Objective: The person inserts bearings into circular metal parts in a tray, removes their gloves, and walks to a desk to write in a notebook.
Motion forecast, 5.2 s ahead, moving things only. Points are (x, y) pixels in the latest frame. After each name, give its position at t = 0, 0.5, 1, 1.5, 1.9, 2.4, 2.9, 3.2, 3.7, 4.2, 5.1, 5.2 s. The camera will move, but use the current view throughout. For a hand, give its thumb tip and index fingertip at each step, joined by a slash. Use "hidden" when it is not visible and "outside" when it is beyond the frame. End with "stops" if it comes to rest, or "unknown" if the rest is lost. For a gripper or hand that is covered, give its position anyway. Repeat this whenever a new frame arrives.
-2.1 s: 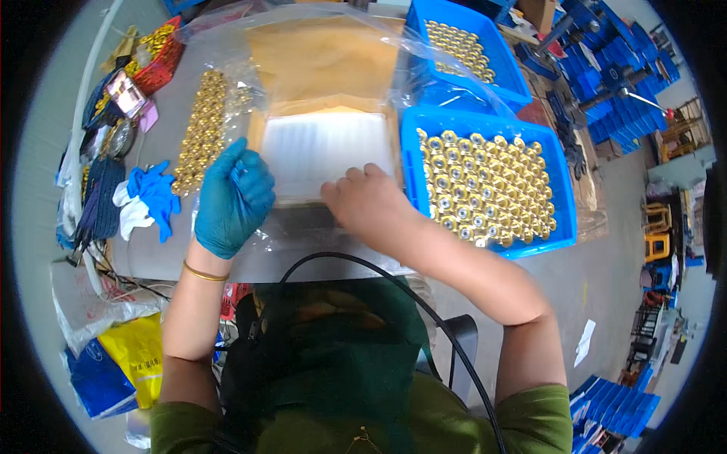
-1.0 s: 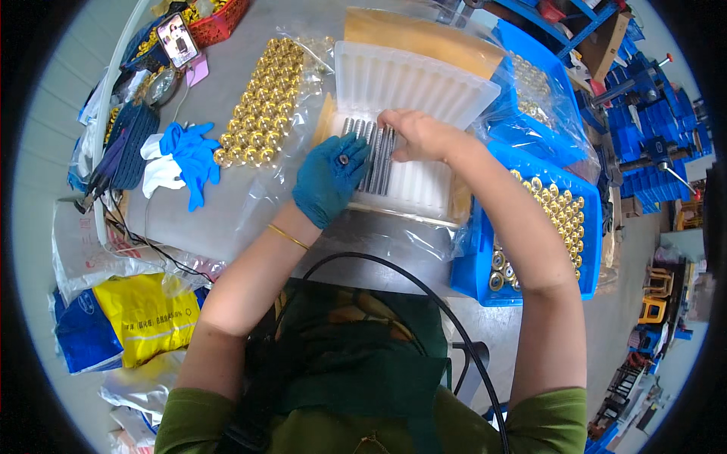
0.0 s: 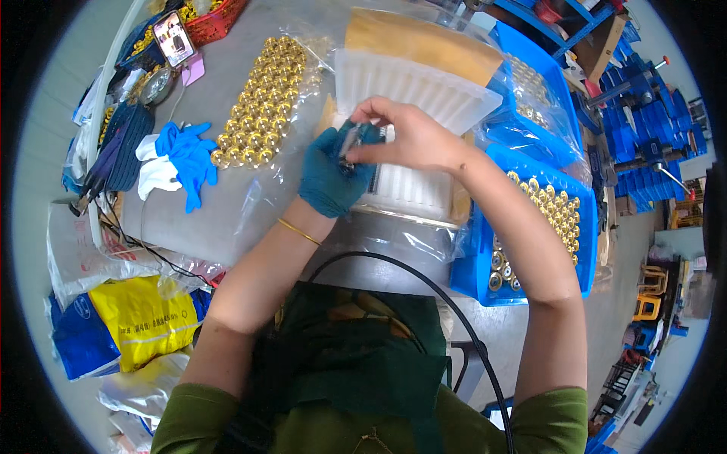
white ribbed plastic tray lid: (416, 91) (416, 91) (416, 91) (421, 80) (407, 117) (417, 103) (412, 102) (416, 89) (393, 162) stops
handful of steel bearings: (350, 145) (321, 143) (324, 143) (325, 135) (319, 140) (351, 139) (318, 140) (335, 146) (481, 195) (522, 193) (520, 209) (525, 208)
small steel bearing: hidden hidden hidden hidden hidden hidden hidden hidden (503, 179) (565, 204) hidden hidden
left hand: (343, 131)/(362, 119) (315, 117)/(331, 101) (314, 116)/(333, 98) (318, 109)/(334, 94) (311, 113)/(323, 100) (353, 135)/(362, 114) (307, 114)/(328, 97) (325, 120)/(345, 104) (504, 193)/(512, 175) (529, 168)/(546, 172) (529, 191)/(540, 188) (530, 183)/(547, 185)
right hand: (362, 148)/(362, 125) (381, 150)/(374, 128) (384, 153)/(373, 129) (373, 120)/(373, 99) (376, 186)/(368, 152) (349, 149)/(349, 123) (375, 131)/(378, 129) (381, 121)/(380, 120) (513, 190)/(516, 177) (566, 214)/(567, 208) (543, 216)/(546, 204) (547, 216)/(548, 204)

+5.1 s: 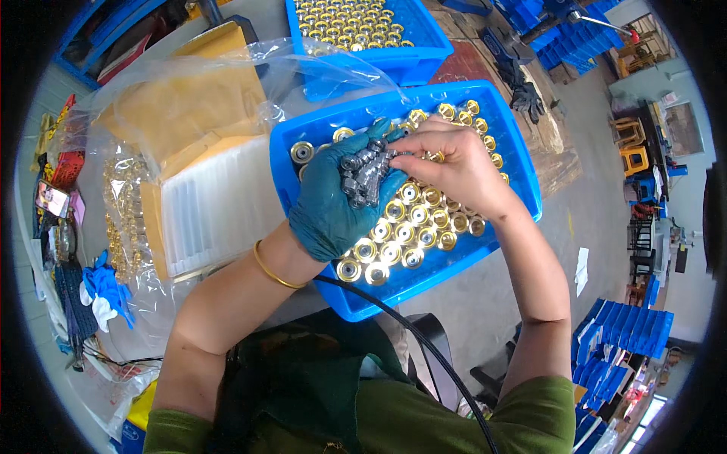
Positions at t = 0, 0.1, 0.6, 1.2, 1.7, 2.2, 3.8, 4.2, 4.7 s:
small steel bearing: (392, 155) (397, 147) (417, 151) hidden hidden hidden hidden hidden hidden
small steel bearing: hidden hidden hidden hidden hidden hidden hidden (346, 198) (360, 203)
right hand: (400, 166)/(398, 148) (405, 163)/(402, 146) (429, 164)/(429, 150) (426, 166)/(429, 154) (389, 216)/(389, 197) (422, 186)/(425, 175) (434, 202)/(437, 193) (356, 213)/(358, 197) (373, 216)/(371, 200)

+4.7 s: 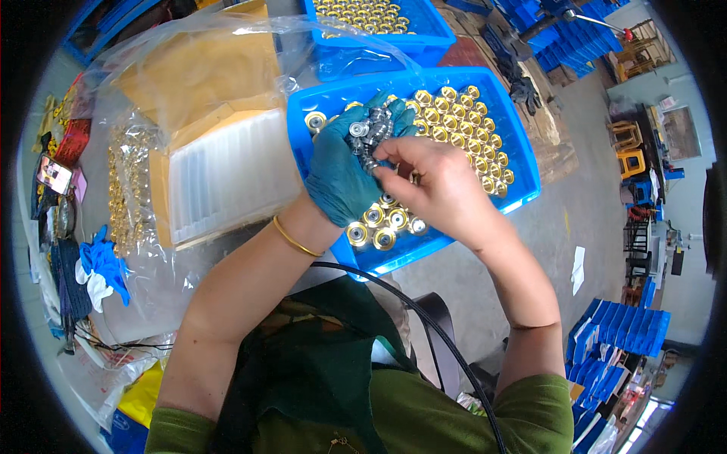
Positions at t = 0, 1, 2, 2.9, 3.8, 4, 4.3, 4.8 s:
small steel bearing: (371, 163) (449, 203) hidden hidden hidden hidden hidden hidden
small steel bearing: hidden hidden hidden hidden (397, 142) (401, 141) (408, 133) (436, 129)
left hand: (373, 116)/(397, 95) (363, 112)/(390, 98) (363, 110)/(393, 97) (375, 116)/(395, 98) (376, 118)/(399, 104) (389, 131)/(404, 108) (391, 128)/(402, 102) (370, 112)/(396, 100)
right hand: (383, 175)/(382, 161) (456, 209)/(454, 198) (464, 171)/(463, 166) (457, 176)/(458, 170) (410, 160)/(410, 148) (410, 154)/(413, 141) (421, 139)/(424, 131) (438, 140)/(441, 132)

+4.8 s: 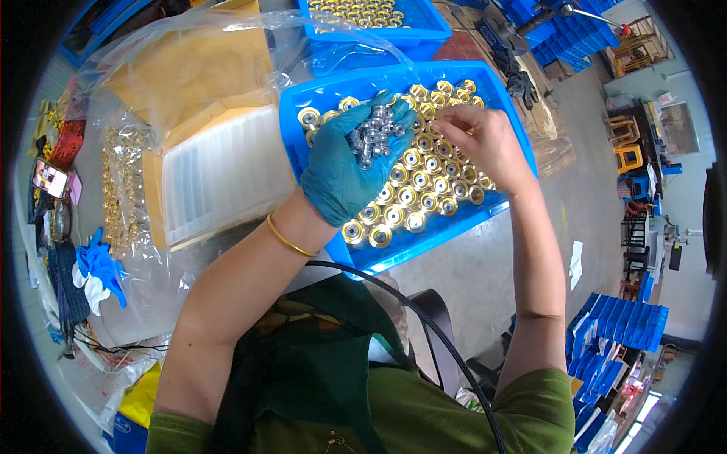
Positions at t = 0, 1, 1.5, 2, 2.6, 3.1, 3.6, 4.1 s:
handful of steel bearings: (374, 134) (378, 142) (376, 139) (375, 139) (378, 143) (382, 144) (385, 149) (380, 144)
small steel bearing: hidden hidden hidden (395, 131) (421, 102) (424, 95) hidden hidden
left hand: (367, 106)/(393, 95) (377, 110)/(402, 104) (386, 121)/(403, 104) (396, 138)/(403, 105) (381, 113)/(402, 104) (381, 112)/(405, 105) (380, 122)/(402, 119) (384, 116)/(406, 112)
right hand: (437, 135)/(440, 127) (439, 112)/(439, 107) (417, 129)/(420, 120) (405, 137)/(405, 129) (427, 109)/(431, 98) (430, 103)/(437, 99) (412, 136)/(408, 123) (442, 119)/(441, 108)

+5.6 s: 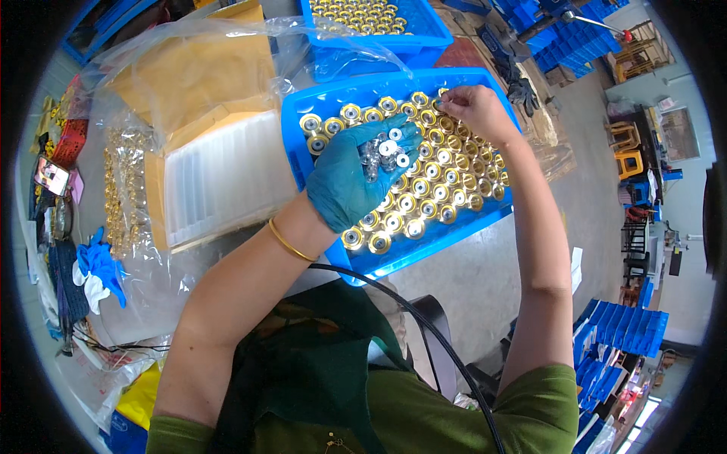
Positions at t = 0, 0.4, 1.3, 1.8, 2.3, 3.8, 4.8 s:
small steel bearing: hidden hidden (397, 144) (405, 142) (455, 113) hidden hidden
left hand: (382, 125)/(407, 118) (377, 122)/(404, 116) (403, 160)/(407, 131) (398, 144)/(409, 125) (385, 123)/(407, 119) (386, 129)/(414, 124) (382, 124)/(410, 120)
right hand: (442, 106)/(447, 103) (417, 142)/(417, 134) (405, 156)/(401, 140) (415, 148)/(412, 135) (457, 123)/(458, 111) (422, 140)/(424, 129) (461, 147)/(461, 138)

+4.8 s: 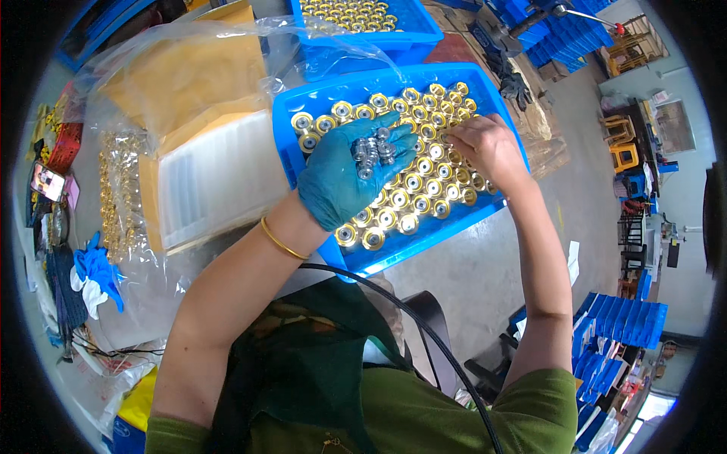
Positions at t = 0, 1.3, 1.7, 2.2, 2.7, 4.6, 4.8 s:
small steel bearing: hidden (390, 161) (390, 166) (420, 144) (454, 170) hidden hidden
left hand: (371, 120)/(399, 116) (380, 132)/(404, 123) (393, 166)/(410, 135) (389, 138)/(411, 132) (380, 131)/(403, 128) (374, 124)/(404, 120) (373, 122)/(403, 120)
right hand: (452, 142)/(452, 132) (416, 171)/(416, 158) (401, 179)/(401, 165) (430, 158)/(431, 142) (465, 181)/(461, 168) (457, 194)/(459, 184) (454, 192)/(458, 183)

